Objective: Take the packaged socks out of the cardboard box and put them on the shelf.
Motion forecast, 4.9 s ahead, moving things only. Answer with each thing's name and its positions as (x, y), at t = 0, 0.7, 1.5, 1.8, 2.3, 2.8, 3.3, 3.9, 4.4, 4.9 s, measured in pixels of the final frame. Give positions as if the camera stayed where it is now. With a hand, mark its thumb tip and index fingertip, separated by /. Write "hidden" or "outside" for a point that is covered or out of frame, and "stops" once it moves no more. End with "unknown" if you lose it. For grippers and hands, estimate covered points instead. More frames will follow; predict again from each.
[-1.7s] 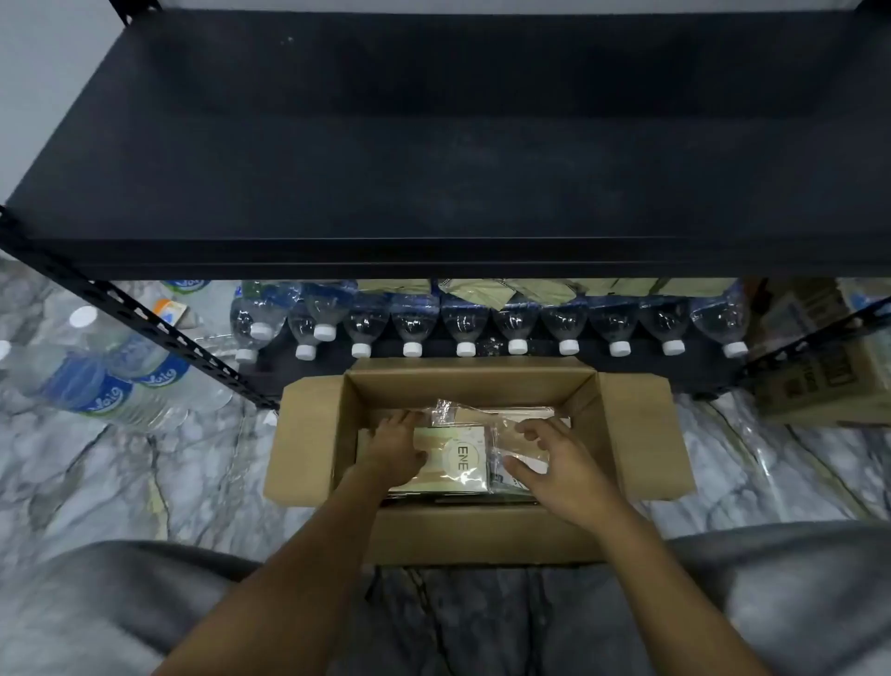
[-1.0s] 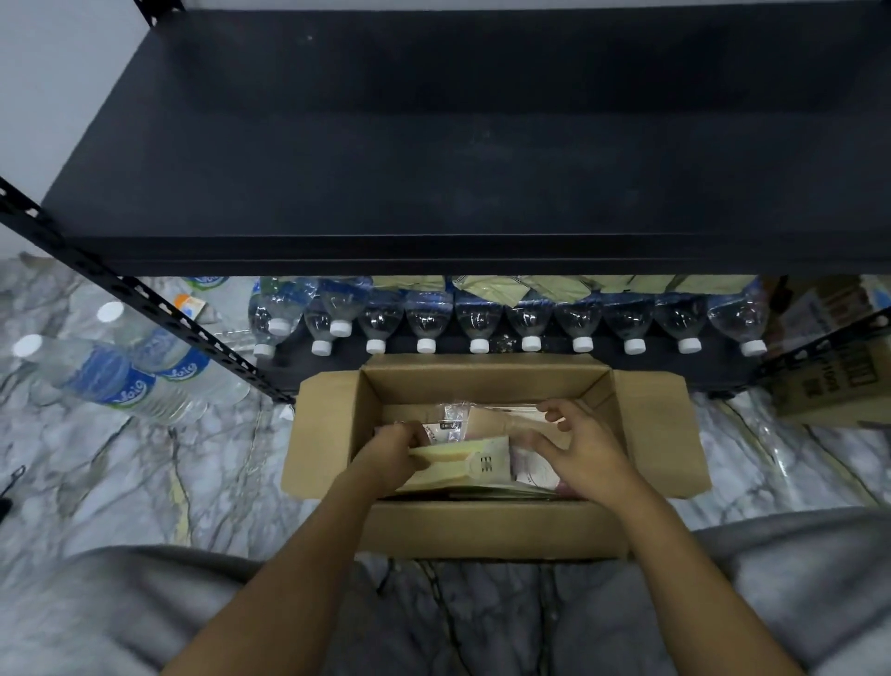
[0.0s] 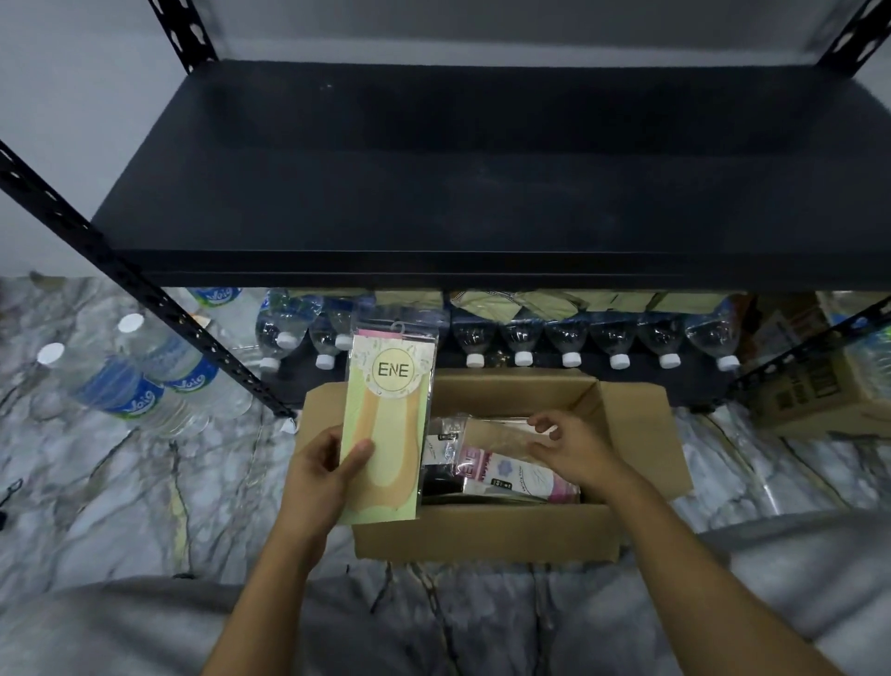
green packs of beige liner socks: (388, 421) (395, 433) (353, 441) (294, 401) (188, 221) (229, 161) (245, 167) (241, 159) stops
pink-label packs of beige stockings: (512, 461) (511, 463) (502, 437) (514, 383) (409, 192) (373, 146) (364, 166) stops
left hand: (368, 443)/(369, 431) (378, 449)/(380, 439) (332, 463)/(332, 444) (263, 446)/(268, 416) (153, 246)/(153, 232) (203, 147)/(198, 153) (209, 158)/(186, 150) (219, 137)/(209, 112) (430, 355)/(418, 315) (460, 449)/(451, 422)
right hand: (524, 442)/(526, 423) (533, 461)/(530, 431) (543, 447)/(531, 435) (536, 419)/(537, 380) (436, 223)/(447, 189) (404, 167)/(393, 158) (387, 174)/(406, 182) (409, 176)/(425, 155) (530, 352)/(542, 306) (554, 461)/(559, 429)

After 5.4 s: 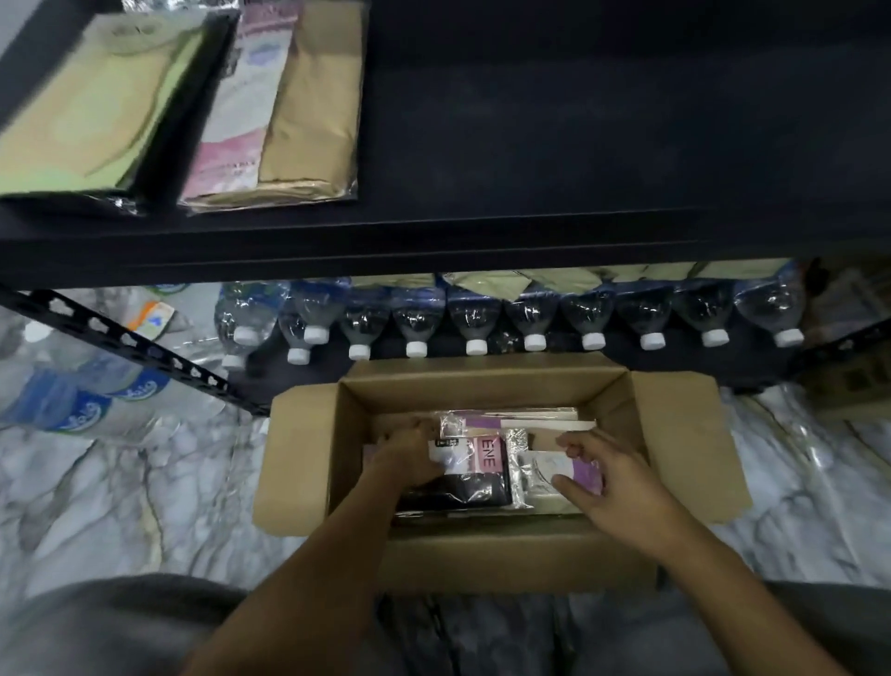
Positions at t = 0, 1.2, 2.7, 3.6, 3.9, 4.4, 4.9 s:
pink-label black sock pack bunch: (448, 473) (452, 470) (371, 440) (358, 458) (355, 469) (349, 475) (266, 488)
purple-label packs of beige socks: (554, 471) (554, 471) (523, 483) (523, 494) (520, 493) (516, 480) (498, 434)
left hand: (449, 462)/(435, 422) (428, 473)/(423, 460) (345, 472)/(333, 440) (333, 486)/(321, 449) (330, 494)/(326, 449) (322, 495)/(327, 446) (256, 514)/(235, 461)
right hand: (553, 482)/(554, 447) (551, 445)/(548, 420) (531, 475)/(515, 437) (540, 503)/(527, 475) (531, 499)/(522, 475) (529, 489)/(522, 475) (543, 462)/(555, 438)

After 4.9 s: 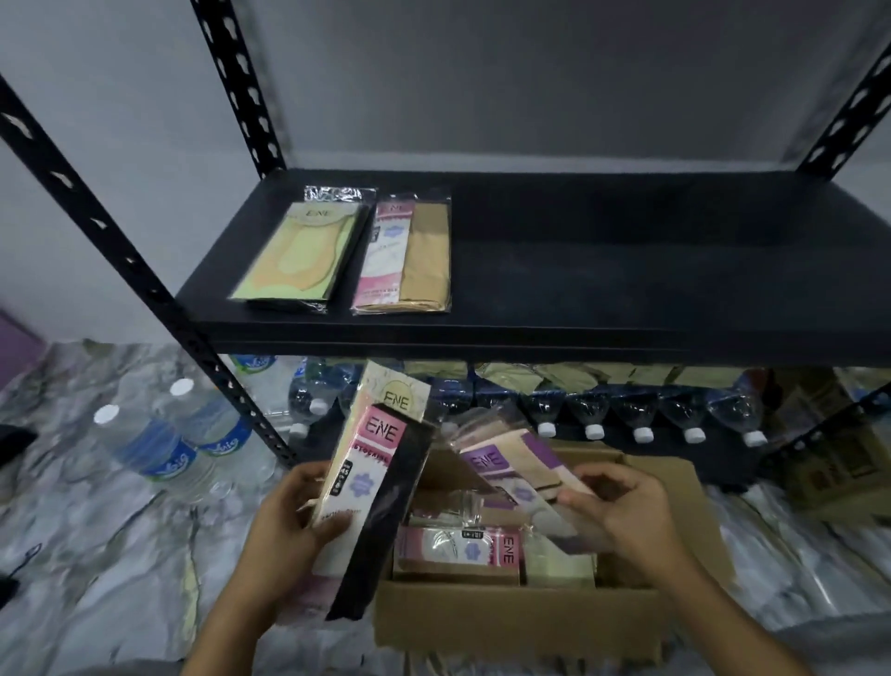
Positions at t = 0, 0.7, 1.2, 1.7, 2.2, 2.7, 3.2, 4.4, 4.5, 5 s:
pink-label black sock pack bunch: (365, 499) (232, 389) (271, 232) (309, 250) (298, 261) stops
purple-label packs of beige socks: (526, 477) (484, 324) (403, 221) (403, 246) (403, 259) stops
pink-label packs of tan socks: (458, 552) (458, 552) (458, 552) (458, 552) (458, 552) (458, 552) (473, 549) (483, 550) (483, 558) (476, 560)
left hand: (350, 524)/(341, 480) (203, 398)/(178, 371) (259, 221)/(251, 219) (287, 243)/(278, 262) (397, 382)/(398, 361) (453, 553)/(450, 530) (461, 551)/(465, 527) (467, 555)/(462, 539) (467, 563)/(461, 547) (459, 561)/(460, 534)
right hand: (559, 499)/(568, 479) (514, 321)/(505, 300) (422, 209)/(429, 206) (426, 221)/(440, 236) (529, 395)/(527, 384) (555, 526)/(552, 519) (564, 522)/(562, 514) (559, 492)/(555, 484) stops

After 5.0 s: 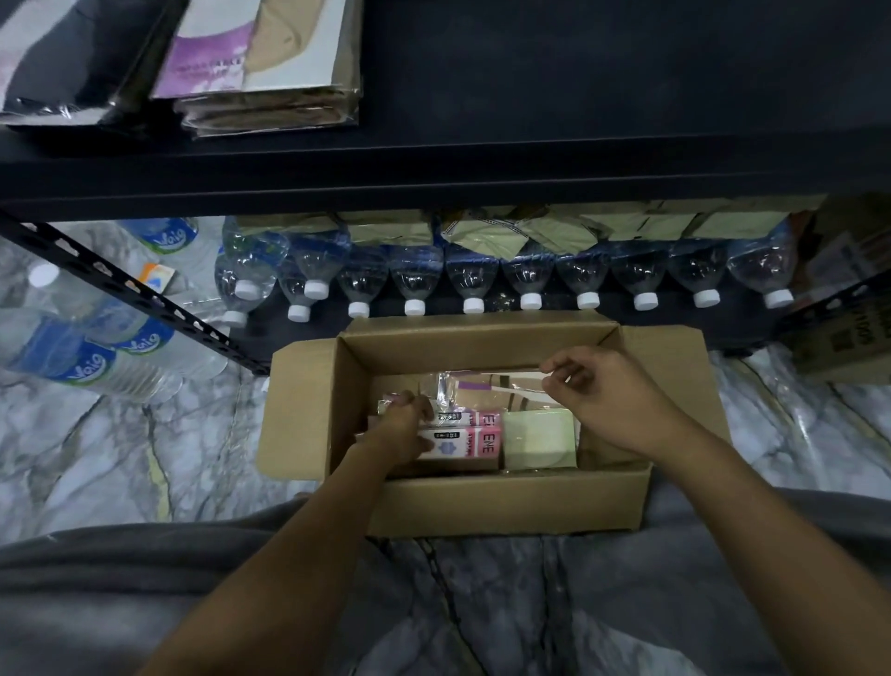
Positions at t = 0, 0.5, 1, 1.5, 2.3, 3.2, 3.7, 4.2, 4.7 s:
pink-label packs of tan socks: (448, 443) (447, 438) (454, 424) (364, 454) (342, 381) (357, 387) (374, 362) (380, 361) (347, 384)
green packs of white liner socks: (537, 439) (537, 439) (537, 439) (537, 439) (499, 442) (512, 424) (508, 420) (509, 430) (512, 412)
left hand: (430, 446)/(430, 419) (432, 437)/(430, 407) (432, 428)/(425, 411) (357, 435)/(338, 416) (349, 400)/(327, 387) (362, 398)/(340, 382) (368, 388)/(347, 375) (368, 385)/(350, 375) (339, 400)/(315, 386)
right hand: (541, 380)/(538, 374) (542, 373)/(538, 367) (545, 368)/(540, 358) (540, 399)/(536, 391) (515, 427)/(509, 407) (532, 424)/(536, 413) (518, 413)/(526, 381) (515, 425)/(526, 397) (530, 419)/(536, 400)

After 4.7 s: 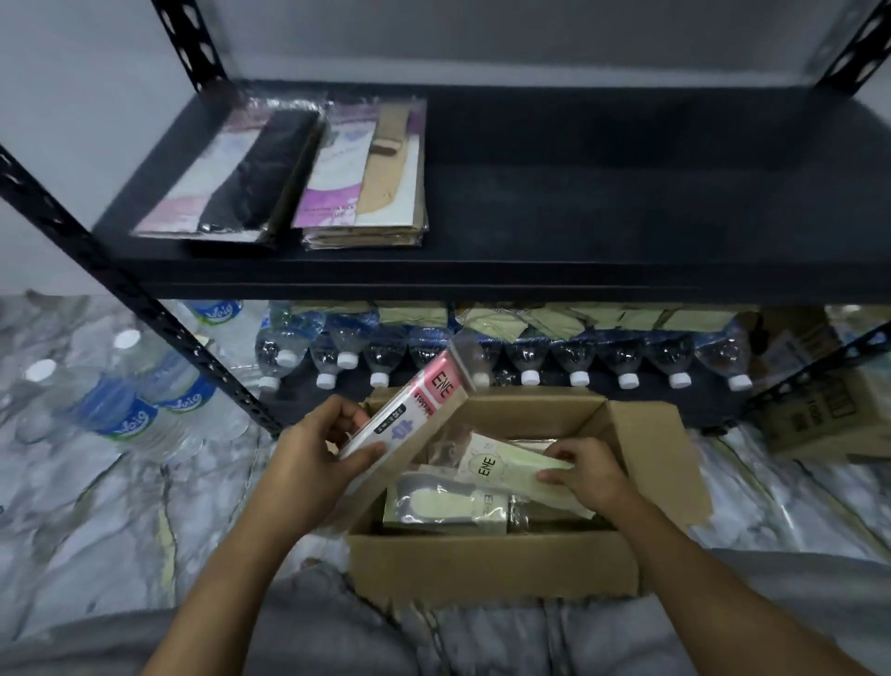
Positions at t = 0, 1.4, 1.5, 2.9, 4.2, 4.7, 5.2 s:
pink-label packs of tan socks: (401, 429) (199, 132) (209, 141) (220, 182) stops
green packs of white liner socks: (518, 474) (369, 123) (374, 126) (370, 198) stops
green packs of grey liner socks: (445, 503) (445, 503) (445, 503) (445, 503) (465, 517) (463, 515) (457, 509)
left hand: (382, 448)/(366, 434) (178, 98)/(155, 106) (188, 106)/(164, 122) (461, 473)/(452, 450) (436, 526)/(433, 514) (437, 522)/(433, 472) (435, 507)/(429, 459)
right hand: (534, 480)/(539, 463) (377, 105)/(397, 121) (383, 112)/(401, 129) (537, 454)/(546, 430) (527, 452)/(531, 444) (530, 451)/(533, 444) (524, 443)/(528, 436)

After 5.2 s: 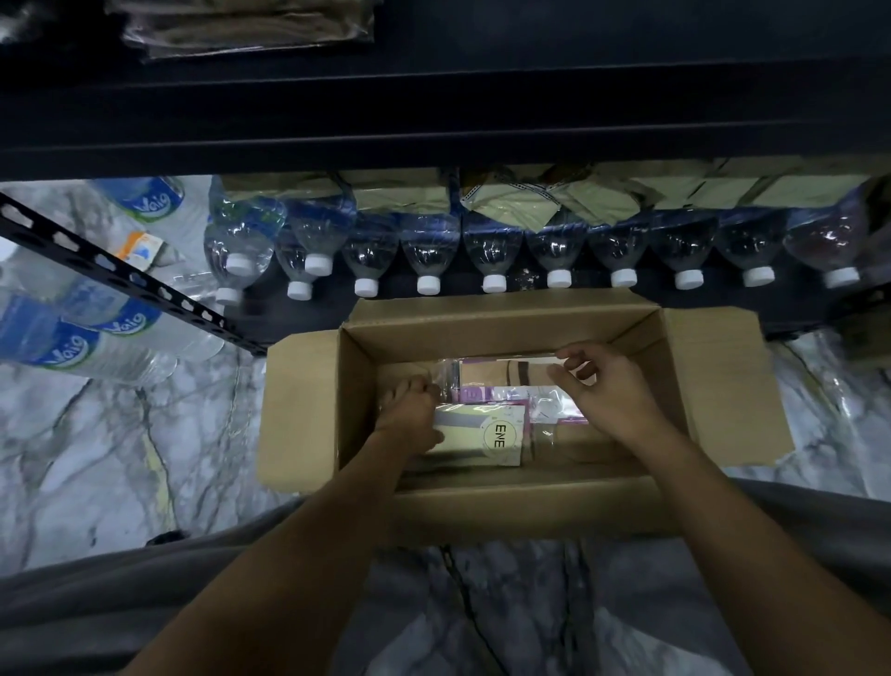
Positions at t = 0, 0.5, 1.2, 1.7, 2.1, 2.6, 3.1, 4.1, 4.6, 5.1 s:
green packs of grey liner socks: (466, 435) (466, 427) (349, 411) (342, 398) (358, 372) (358, 366) (356, 370) (376, 359) (340, 403) (172, 566)
purple-label beige and dark sock packs: (518, 387) (518, 387) (518, 387) (513, 392) (508, 401) (508, 406) (506, 405) (522, 421) (529, 416) (601, 547)
left hand: (441, 432)/(434, 379) (443, 439)/(445, 403) (333, 441)/(311, 423) (334, 415)/(310, 417) (346, 397)/(329, 391) (348, 395)/(333, 387) (344, 398)/(326, 389) (362, 384)/(348, 378) (328, 424)/(315, 416) (166, 586)/(130, 578)
right hand: (550, 368)/(555, 358) (557, 361)/(564, 351) (553, 407)/(556, 391) (532, 399)/(537, 362) (524, 410)/(533, 365) (527, 407)/(532, 387) (525, 415)/(527, 401) (529, 408)/(541, 392) (544, 409)/(543, 403) (674, 544)/(669, 545)

